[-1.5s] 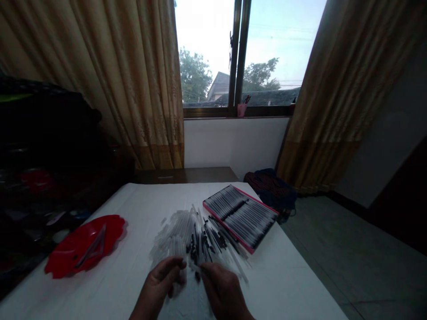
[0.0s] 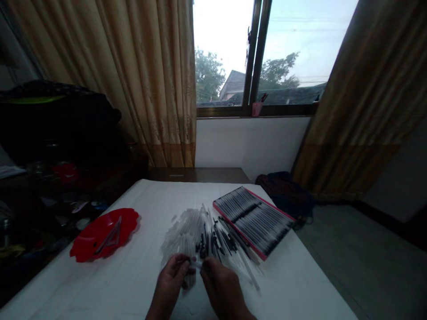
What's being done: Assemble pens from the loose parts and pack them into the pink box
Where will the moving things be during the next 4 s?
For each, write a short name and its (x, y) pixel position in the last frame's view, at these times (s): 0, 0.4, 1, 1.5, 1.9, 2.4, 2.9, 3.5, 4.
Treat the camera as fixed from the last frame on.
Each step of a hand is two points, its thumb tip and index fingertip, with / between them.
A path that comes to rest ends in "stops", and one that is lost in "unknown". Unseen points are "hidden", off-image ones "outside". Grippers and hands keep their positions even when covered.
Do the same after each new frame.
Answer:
translucent pen barrel: (197, 264) (218, 258) (228, 271) (227, 269) (229, 269) (230, 270) (231, 274) stops
left hand: (189, 259)/(186, 260) (209, 250)/(207, 252) (221, 260)/(218, 261) (217, 261)/(217, 261) (217, 261)/(217, 262) (216, 261)/(216, 261) (214, 262)/(214, 262) stops
right hand: (204, 269)/(202, 271) (222, 263)/(219, 259) (233, 275)/(233, 274) (235, 278)/(232, 274) (237, 279)/(234, 274) (237, 281)/(234, 270) (235, 281)/(237, 270) (237, 281)/(235, 278) (237, 280)/(233, 282)

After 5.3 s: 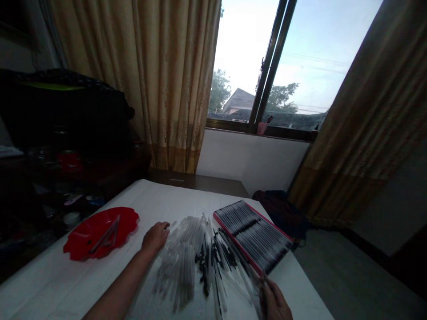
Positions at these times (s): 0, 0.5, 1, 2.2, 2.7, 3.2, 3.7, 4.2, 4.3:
translucent pen barrel: (264, 280) (257, 280) (251, 280) (234, 278) (238, 278) (240, 279) (267, 246) (258, 245) (260, 244)
clear pen cap: (168, 228) (171, 224) (212, 246) (223, 266) (231, 272) (233, 274) hidden hidden hidden
left hand: (167, 230)/(170, 226) (174, 223)/(172, 220) (216, 247)/(214, 245) (230, 268)/(228, 268) (234, 269)/(233, 276) (237, 268)/(234, 276) (202, 246)/(204, 240) (182, 241)/(184, 236) (182, 242)/(184, 237)

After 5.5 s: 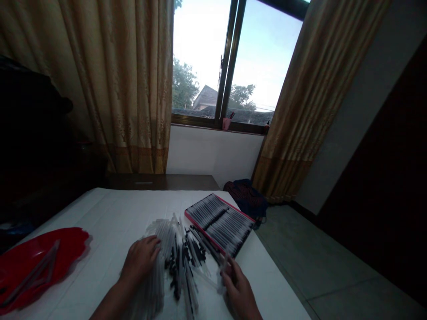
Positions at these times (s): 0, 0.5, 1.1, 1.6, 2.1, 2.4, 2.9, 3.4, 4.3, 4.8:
translucent pen barrel: hidden (233, 267) (238, 265) (220, 268) (214, 267) (213, 265) (217, 262) (216, 261) (228, 262) (224, 263)
thin pen refill: hidden (203, 249) (204, 250) (194, 256) (186, 253) (186, 253) (192, 253) (206, 258) hidden hidden
small black pen tip: hidden hidden hidden hidden hidden hidden hidden hidden (200, 241) (203, 265)
left hand: (158, 248)/(161, 242) (205, 261)/(206, 264) (205, 251)/(206, 253) (189, 244)/(186, 250) (181, 242)/(179, 248) (182, 243)/(179, 249) (186, 248)/(185, 253) (203, 257)/(203, 258) (200, 247)/(204, 245) (204, 266)/(204, 263)

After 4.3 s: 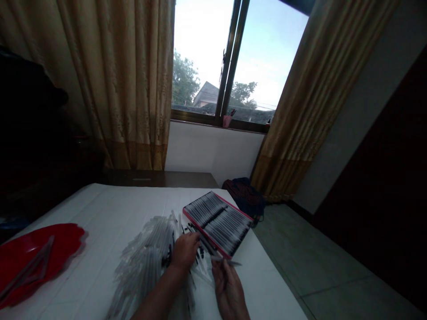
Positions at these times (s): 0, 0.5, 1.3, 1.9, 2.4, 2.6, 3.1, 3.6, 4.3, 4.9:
translucent pen barrel: (225, 260) (222, 261) (218, 260) (218, 263) (210, 268) (208, 265) (211, 264) (210, 264) (209, 265) (212, 255)
small black pen tip: (198, 239) (201, 263) (199, 262) (199, 268) (193, 270) (189, 268) (193, 268) (193, 269) (197, 273) (198, 267)
left hand: (198, 245)/(202, 243) (201, 264)/(201, 261) (199, 265)/(201, 261) (198, 271)/(201, 269) (192, 270)/(194, 267) (189, 269)/(191, 267) (192, 268)/(194, 267) (192, 271)/(193, 268) (198, 276)/(198, 272) (196, 269)/(198, 279)
right hand: (224, 261)/(222, 260) (220, 262)/(219, 262) (214, 260)/(214, 260) (213, 257)/(213, 279) (219, 258)/(220, 273) (222, 260)/(219, 258) (223, 261)/(222, 262) (220, 257)/(220, 266) (216, 258)/(215, 267) (209, 256)/(207, 263)

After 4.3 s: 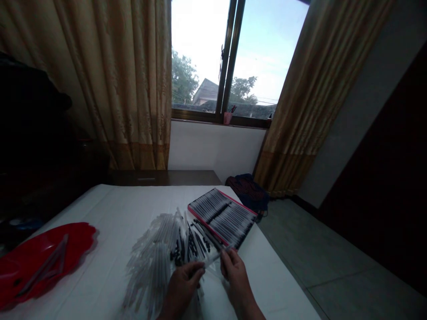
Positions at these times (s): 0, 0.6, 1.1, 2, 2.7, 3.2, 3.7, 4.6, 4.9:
translucent pen barrel: (215, 258) (218, 248) (212, 243) (164, 259) (161, 260) (160, 261) (160, 265) (168, 260) (170, 245)
small black pen tip: (204, 266) (204, 260) (197, 257) hidden hidden hidden hidden hidden hidden
clear pen cap: hidden hidden hidden (129, 266) (135, 261) (142, 260) (148, 267) (159, 258) (159, 241)
left hand: (205, 269)/(205, 265) (203, 262)/(205, 271) (198, 254)/(198, 267) (127, 267)/(129, 267) (139, 260)/(142, 256) (142, 260)/(147, 258) (144, 267)/(149, 264) (158, 259)/(162, 260) (152, 248)/(155, 240)
right hand: (221, 251)/(221, 260) (215, 250)/(213, 256) (209, 245)/(206, 250) (169, 261)/(163, 264) (170, 262)/(164, 261) (170, 262)/(164, 263) (170, 265)/(164, 266) (175, 261)/(172, 264) (182, 250)/(177, 251)

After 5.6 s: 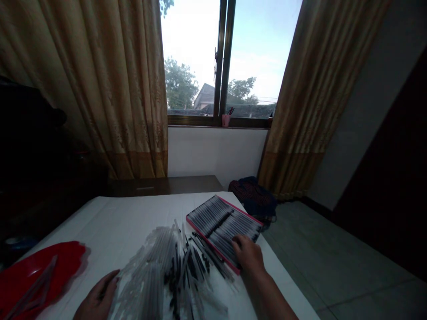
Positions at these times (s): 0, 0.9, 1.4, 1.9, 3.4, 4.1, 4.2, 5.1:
translucent pen barrel: (237, 244) (226, 241) hidden hidden hidden hidden hidden hidden
translucent pen barrel: hidden hidden (184, 244) (211, 255) (213, 267) (210, 276) (209, 279) (207, 281)
thin pen refill: hidden hidden hidden hidden (177, 260) (180, 273) stops
left hand: (114, 279)/(118, 274) (121, 282)/(126, 278) (121, 283)/(126, 279) (122, 277)/(125, 271) (183, 262)/(179, 255) (180, 267)/(185, 264) (181, 271)/(186, 268) (182, 275)/(186, 276)
right hand: (235, 241)/(233, 242) (221, 243)/(218, 242) (186, 262)/(185, 267) (212, 266)/(208, 259) (217, 278)/(212, 269) (212, 284)/(207, 278) (211, 285)/(206, 280) (209, 287)/(205, 283)

